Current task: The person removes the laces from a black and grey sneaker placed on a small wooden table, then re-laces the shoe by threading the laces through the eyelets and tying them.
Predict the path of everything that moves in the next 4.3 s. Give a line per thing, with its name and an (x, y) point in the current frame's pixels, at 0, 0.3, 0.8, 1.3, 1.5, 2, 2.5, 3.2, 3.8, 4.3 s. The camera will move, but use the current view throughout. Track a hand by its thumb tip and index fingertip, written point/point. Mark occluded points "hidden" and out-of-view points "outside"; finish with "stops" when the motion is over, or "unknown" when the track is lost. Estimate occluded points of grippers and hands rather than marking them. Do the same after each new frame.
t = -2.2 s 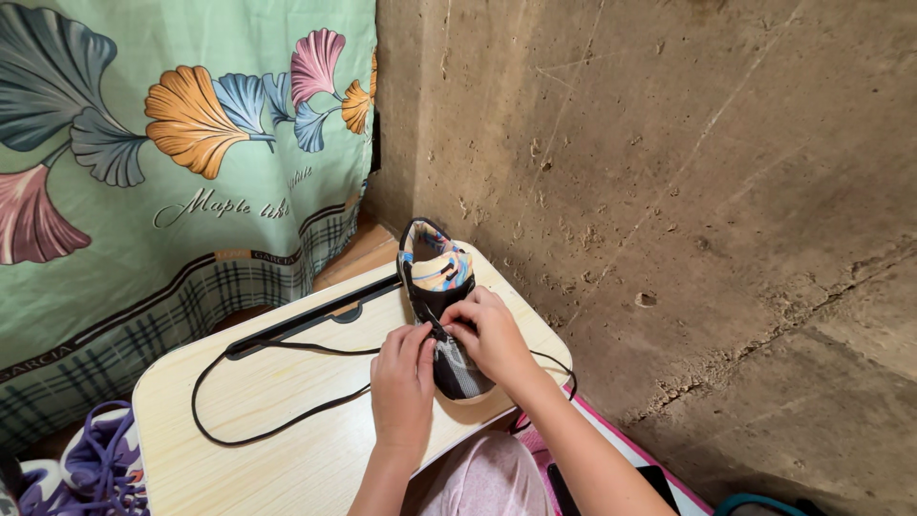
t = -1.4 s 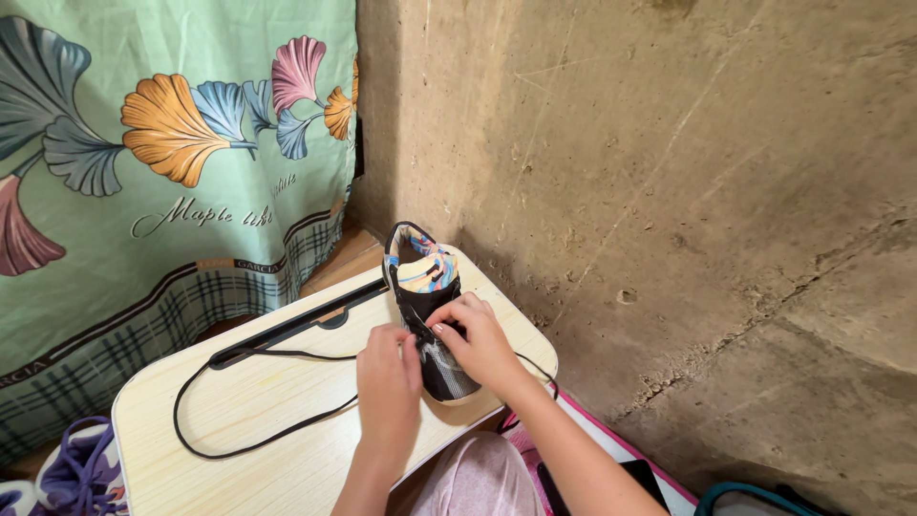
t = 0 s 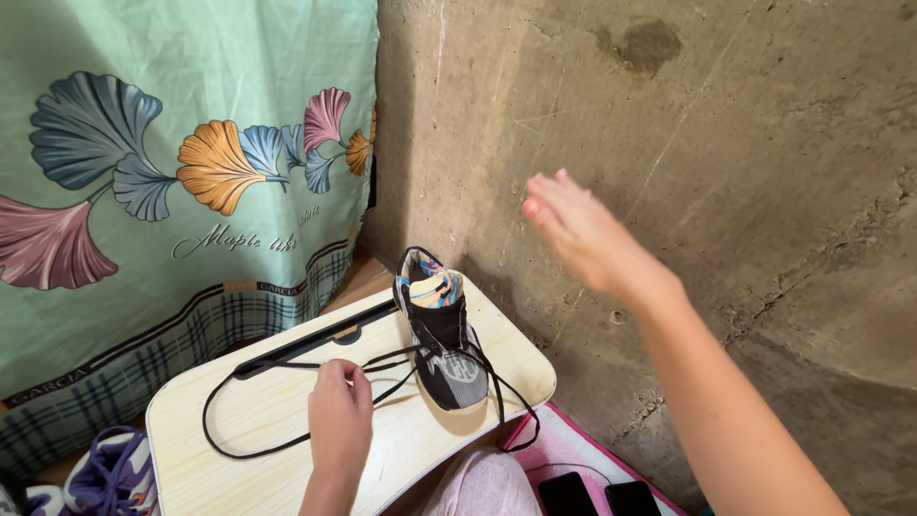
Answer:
black shoelace: (375, 367) (377, 366) (373, 367) (382, 364) (395, 359) (364, 367) (376, 385) (385, 377) (394, 396) (373, 397)
left hand: (360, 372)/(354, 374) (364, 373)/(358, 372) (365, 375)/(357, 367) (386, 374)/(382, 357) (407, 363)/(402, 349) (350, 377)/(348, 376) (375, 360)/(374, 366) (383, 378)/(384, 390) (407, 366)/(413, 376) (372, 362)/(380, 378)
right hand: (530, 209)/(532, 182) (492, 316)/(501, 281) (492, 338)/(503, 313) (478, 336)/(490, 305) (473, 347)/(484, 309) (428, 364)/(421, 337) (388, 389)/(386, 382) (417, 358)/(418, 345) (412, 411)/(402, 390) (408, 371)/(406, 359)

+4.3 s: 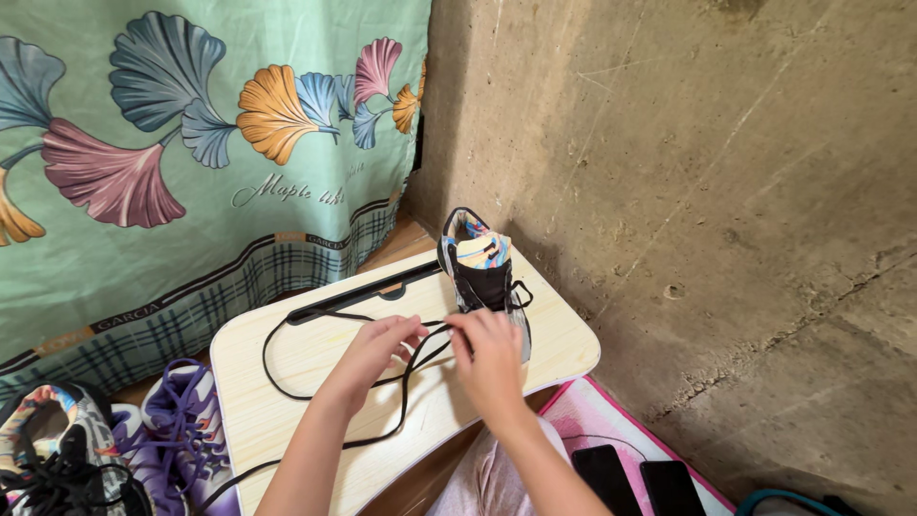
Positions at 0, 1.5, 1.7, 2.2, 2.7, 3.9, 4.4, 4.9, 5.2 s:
black and grey sneaker: (483, 288) (480, 291) (481, 291) (483, 290) (478, 289) (469, 285) (464, 285) (466, 293) (466, 293)
black shoelace: (415, 355) (389, 347) (389, 351) (413, 332) (378, 328) (367, 334) (346, 341) (339, 334) (365, 313)
left hand: (414, 321)/(421, 338) (458, 317)/(450, 300) (469, 307)/(461, 304) (414, 313)/(412, 318) (351, 329)/(348, 333) (284, 370)/(289, 388) (236, 369)/(238, 389) (311, 341)/(318, 351) (265, 349)/(274, 361)
right hand: (452, 332)/(450, 320) (503, 312)/(506, 298) (502, 315)/(504, 301) (508, 317)/(503, 302) (495, 310)/(493, 292) (449, 292)/(453, 289) (434, 283)/(441, 269) (350, 328)/(356, 329) (411, 278)/(420, 275)

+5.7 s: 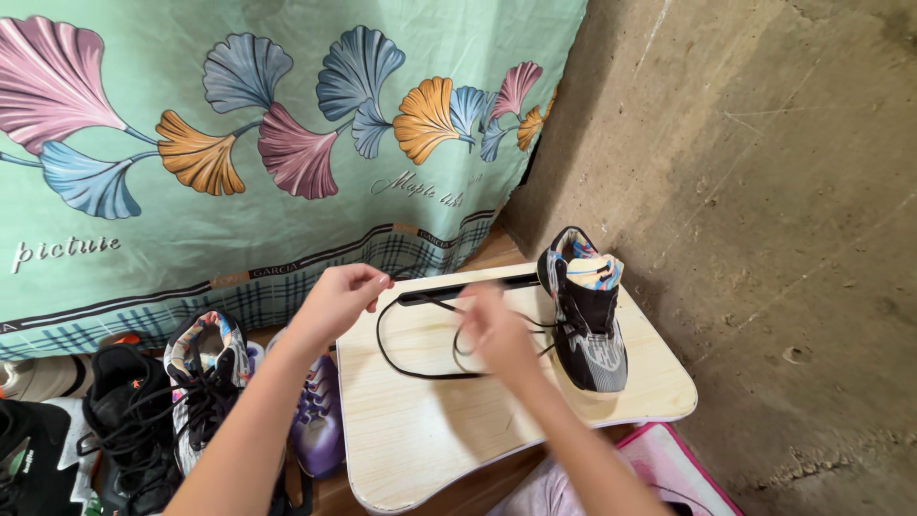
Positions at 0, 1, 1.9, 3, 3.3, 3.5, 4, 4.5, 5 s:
black shoelace: (444, 322) (504, 361) (496, 376) (482, 372) (486, 353) (485, 365) (528, 364) (534, 356) (493, 357)
left hand: (389, 281)/(391, 289) (504, 401)/(497, 385) (423, 374)/(415, 380) (428, 376)/(427, 377) (449, 395)/(444, 388) (464, 385)/(457, 381) (521, 369)/(506, 368) (566, 361)/(559, 360) (585, 316)/(581, 312)
right hand: (458, 312)/(466, 307) (549, 407)/(549, 404) (572, 399)/(569, 394) (474, 289)/(479, 286) (458, 388)/(457, 383) (484, 391)/(486, 391) (561, 405)/(558, 381) (561, 388)/(545, 392) (609, 329)/(607, 322)

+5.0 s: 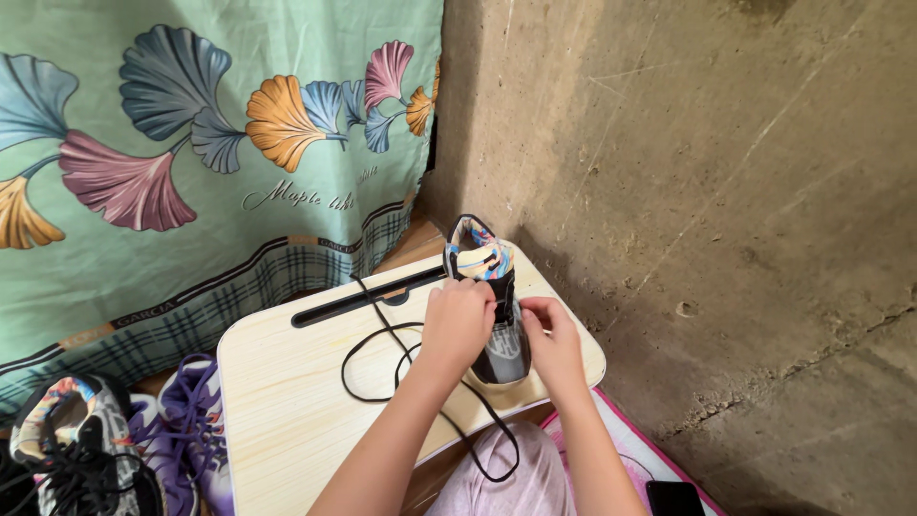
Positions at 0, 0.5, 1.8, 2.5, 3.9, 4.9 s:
black shoelace: (407, 361) (409, 359) (410, 347) (512, 316) (570, 343) (549, 338)
left hand: (494, 304)/(490, 300) (493, 312)/(496, 308) (517, 335)/(509, 314) (531, 375)/(527, 346) (566, 347)/(564, 346) (593, 368)/(591, 366)
right hand: (524, 311)/(523, 304) (517, 318)/(517, 309) (532, 317)/(524, 317) (631, 364)/(623, 363) (637, 354)/(629, 344) (607, 366)/(603, 357)

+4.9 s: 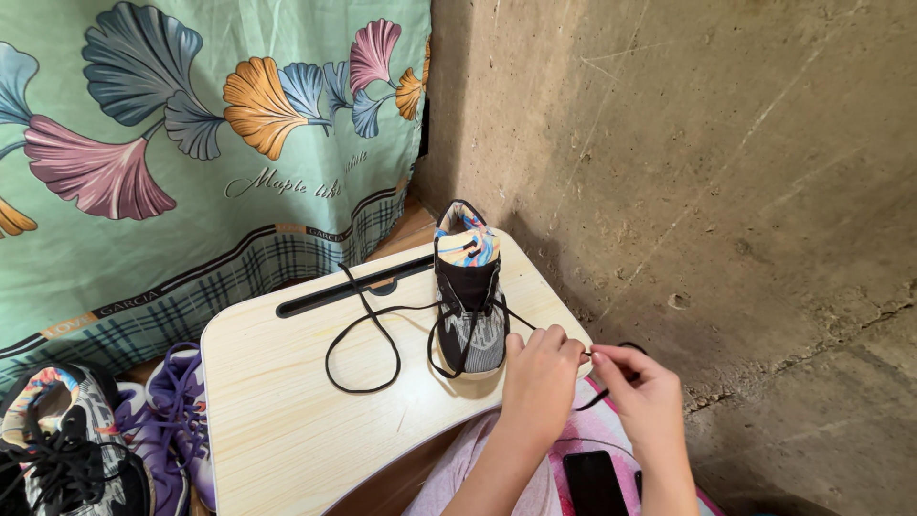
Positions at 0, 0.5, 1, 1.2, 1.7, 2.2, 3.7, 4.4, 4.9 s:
black shoelace: (537, 330) (566, 338) (548, 335) (556, 335) (578, 344) (530, 317) (500, 304) stops
left hand: (580, 361)/(578, 359) (557, 349)/(556, 348) (590, 373)/(590, 366) (582, 359)/(578, 350) (564, 344)/(566, 340) (537, 348)/(544, 314) (480, 309)/(481, 301) (477, 315)/(481, 307) (464, 344)/(469, 321)
right hand: (596, 358)/(593, 349) (656, 339)/(656, 328) (605, 358)/(597, 348) (641, 347)/(635, 341) (663, 348)/(655, 340) (557, 307)/(554, 298) (498, 301)/(501, 318) (501, 314)/(501, 307) (497, 292)/(506, 308)

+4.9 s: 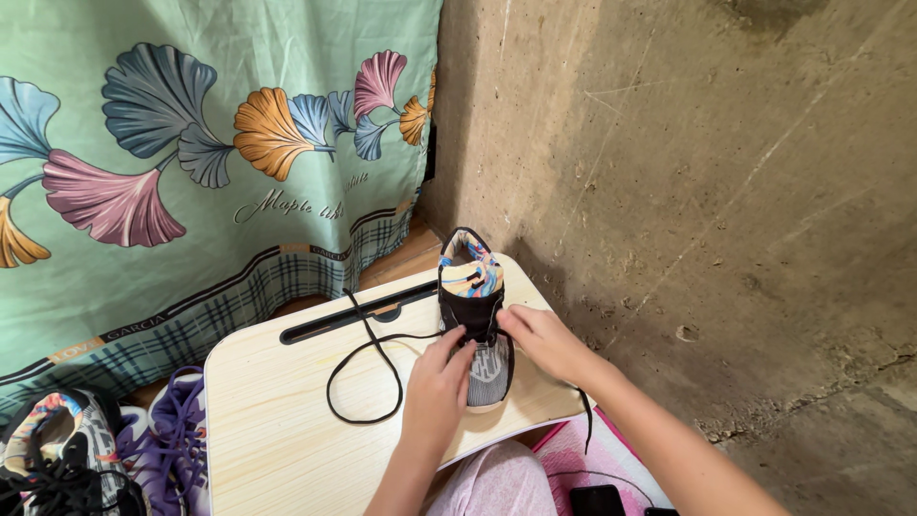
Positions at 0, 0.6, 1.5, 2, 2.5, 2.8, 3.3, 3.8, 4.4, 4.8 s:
black shoelace: (499, 330) (503, 340) (495, 329) (506, 329) (498, 328) (512, 319) (526, 320) (549, 316) (525, 320) (512, 317)
left hand: (466, 367)/(472, 344) (466, 378)/(469, 342) (468, 381)/(476, 336) (450, 356)/(443, 337) (487, 372)/(481, 351) (487, 374)/(483, 350) (503, 326)/(501, 320) (549, 327)/(549, 320) (539, 309)/(533, 308) (518, 308)/(514, 310)
right hand: (500, 315)/(508, 330) (498, 330)/(502, 340) (512, 346)/(506, 337) (515, 333)/(515, 317) (507, 333)/(504, 324) (532, 323)/(521, 308) (545, 329)/(542, 318) (556, 347)/(532, 341) (538, 332)/(529, 329) (523, 333)/(513, 334)

